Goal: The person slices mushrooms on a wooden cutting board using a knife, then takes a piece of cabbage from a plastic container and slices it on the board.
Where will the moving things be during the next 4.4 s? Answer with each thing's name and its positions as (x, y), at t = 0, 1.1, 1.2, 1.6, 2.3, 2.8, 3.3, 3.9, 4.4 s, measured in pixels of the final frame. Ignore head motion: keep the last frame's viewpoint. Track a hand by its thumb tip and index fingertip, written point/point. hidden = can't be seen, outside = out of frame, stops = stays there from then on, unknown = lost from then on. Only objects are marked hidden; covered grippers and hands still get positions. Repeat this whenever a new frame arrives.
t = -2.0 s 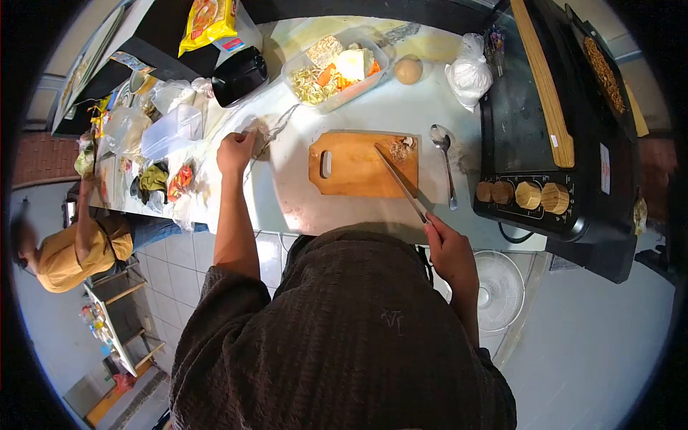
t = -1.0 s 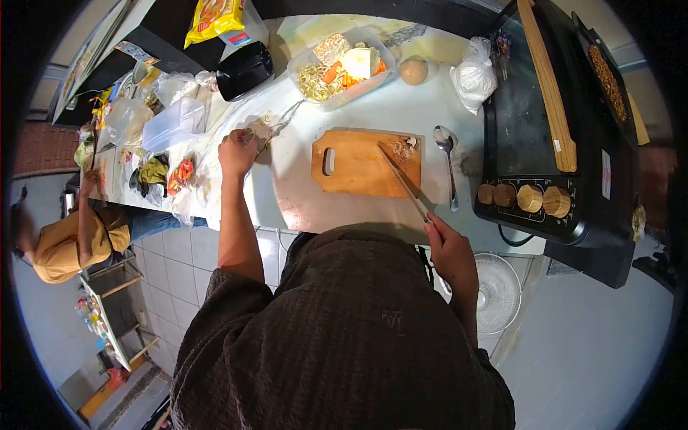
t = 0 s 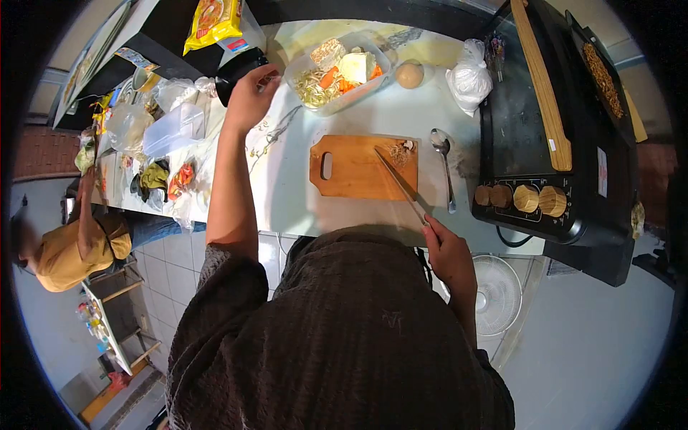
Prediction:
left hand: (275, 79)/(274, 74) (251, 132)/(249, 130) (251, 131)/(248, 129) (244, 126)/(244, 125) (244, 132)/(243, 131) (259, 131)/(258, 124) (256, 124)/(253, 124) (283, 153)/(285, 150) (329, 162)/(328, 163)

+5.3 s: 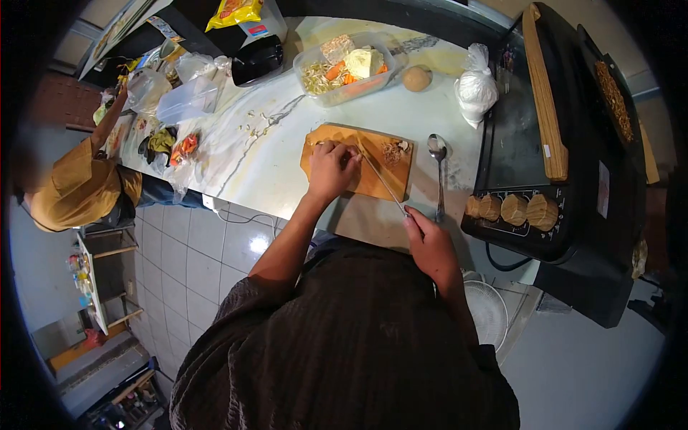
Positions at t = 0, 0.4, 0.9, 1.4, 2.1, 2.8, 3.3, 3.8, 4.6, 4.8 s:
kitchen knife: (387, 185) (387, 183) (387, 187) (386, 188) (387, 188) (382, 186) (386, 182) (375, 167) (383, 169) (381, 168)
left hand: (355, 157)/(348, 153) (352, 159)/(350, 153) (355, 158)/(353, 153) (355, 158)/(354, 153) (356, 158)/(355, 154) (318, 74)/(314, 72) (251, 113)/(251, 110) (258, 118)/(259, 112) (276, 101)/(271, 98) (270, 121)/(266, 119)
right hand: (408, 220)/(408, 209) (409, 220)/(406, 214) (406, 223)/(404, 217) (407, 223)/(406, 215) (405, 224)/(408, 217) (396, 225)/(401, 216) (402, 221)/(405, 226) (393, 210)/(398, 215) stops

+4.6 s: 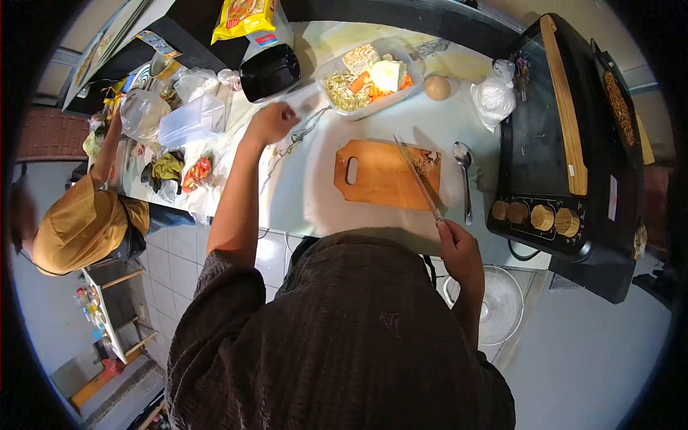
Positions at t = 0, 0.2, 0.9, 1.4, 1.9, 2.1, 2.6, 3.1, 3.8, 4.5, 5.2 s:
kitchen knife: (421, 184) (419, 183) (423, 192) (412, 197) (410, 197) (410, 197) (408, 198) (416, 206) (424, 210) (410, 224) (421, 216)
left hand: (298, 117)/(290, 114) (291, 138)/(285, 135) (354, 144)/(357, 143) (381, 167)/(381, 164) (379, 167)/(379, 165) (381, 166)/(380, 162) (380, 167)/(378, 165) (371, 152)/(371, 147) (263, 137)/(261, 133) (269, 161)/(266, 162) (284, 151)/(291, 147)
right hand: (442, 224)/(438, 225) (441, 222)/(438, 222) (442, 229)/(439, 229) (428, 233)/(426, 237) (427, 232)/(425, 236) (426, 232)/(424, 237) (422, 233)/(423, 239) (430, 242)/(429, 247) (428, 249)/(436, 251) (402, 265)/(409, 274) (407, 260)/(413, 268)

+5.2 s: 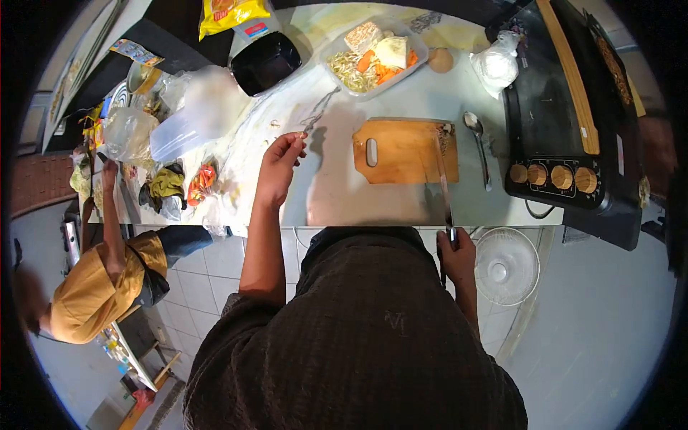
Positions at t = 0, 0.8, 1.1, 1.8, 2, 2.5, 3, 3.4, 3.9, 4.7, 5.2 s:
kitchen knife: (445, 188) (448, 175) (443, 175) (442, 177) (452, 178) (456, 176) (454, 172) (455, 171) (441, 172) (438, 175) (446, 182)
left hand: (300, 142)/(305, 137) (414, 148)/(412, 140) (412, 147)/(411, 141) (412, 147)/(412, 140) (410, 144)/(411, 137) (314, 74)/(308, 50) (300, 137)/(297, 133) (337, 134)/(335, 132) (406, 149)/(404, 144) (408, 151)/(400, 145) (403, 148)/(397, 146)
right hand: (439, 234)/(445, 241) (456, 213)/(456, 219) (458, 211)/(458, 222) (455, 211)/(457, 214) (462, 211)/(464, 213) (473, 212)/(470, 213) (474, 207)/(471, 209) (474, 206)/(471, 207) (459, 207)/(457, 210) (453, 208)/(456, 209) (460, 215)/(461, 211)

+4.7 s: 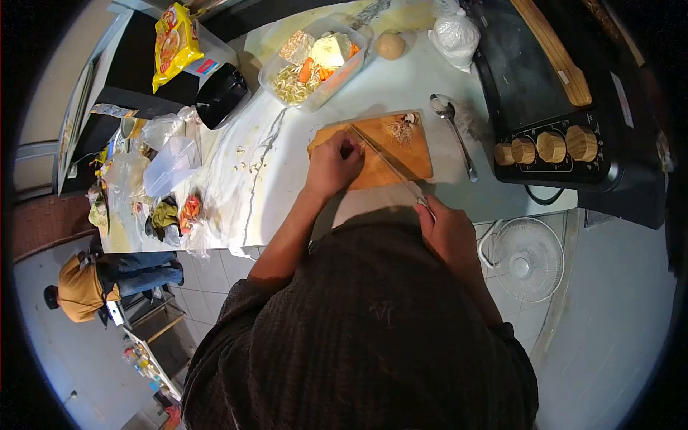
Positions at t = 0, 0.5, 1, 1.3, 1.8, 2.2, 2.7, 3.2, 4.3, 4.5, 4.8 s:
kitchen knife: (398, 173) (408, 180) (425, 174) (426, 164) (413, 159) (416, 163) (417, 164) (409, 163) (400, 176) stops
left hand: (362, 152)/(353, 148) (355, 151)/(348, 150) (266, 77)/(264, 77) (231, 133)/(228, 135) (240, 166)/(236, 166) (249, 104)/(247, 104) (253, 147)/(249, 142) (253, 162)/(251, 160) (359, 148)/(356, 147) stops
right hand: (419, 208)/(428, 209) (428, 215)/(435, 211) (450, 216)/(452, 212) (448, 207)/(451, 200) (437, 202)/(444, 195) (437, 203)/(443, 195) (440, 207)/(445, 198) (434, 206)/(438, 197) (422, 216)/(427, 213) stops

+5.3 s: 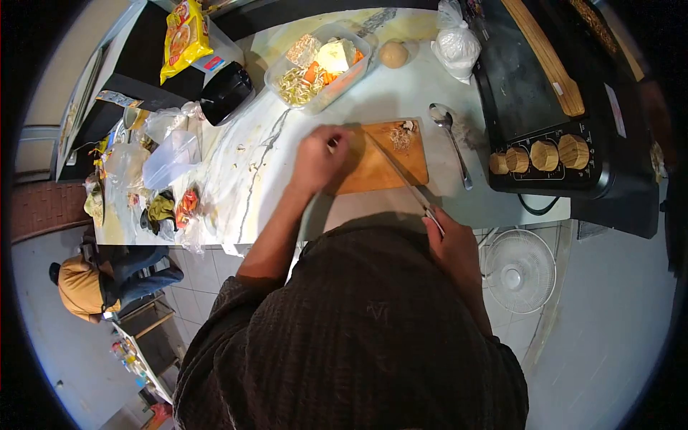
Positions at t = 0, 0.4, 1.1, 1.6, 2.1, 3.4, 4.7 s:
kitchen knife: (406, 181) (412, 178) (407, 171) (408, 170) (407, 171) (406, 168) (404, 158)
pale cabbage wedge: (334, 56) (334, 56) (334, 56) (334, 56) (334, 56) (334, 56) (280, 63)
block of tempeh: (303, 49) (303, 49) (303, 49) (303, 49) (303, 49) (303, 49) (287, 44)
left hand: (343, 138)/(342, 134) (256, 87)/(248, 83) (235, 164)/(232, 157) (240, 150)/(235, 149) (247, 166)/(241, 158) (340, 79)/(337, 66) (265, 43)/(276, 46)
right hand: (426, 220)/(430, 210) (436, 217)/(439, 209) (433, 210)/(437, 202) (432, 210)/(437, 203) (431, 210)/(435, 202) (432, 207)/(441, 198) (421, 127)/(427, 115)

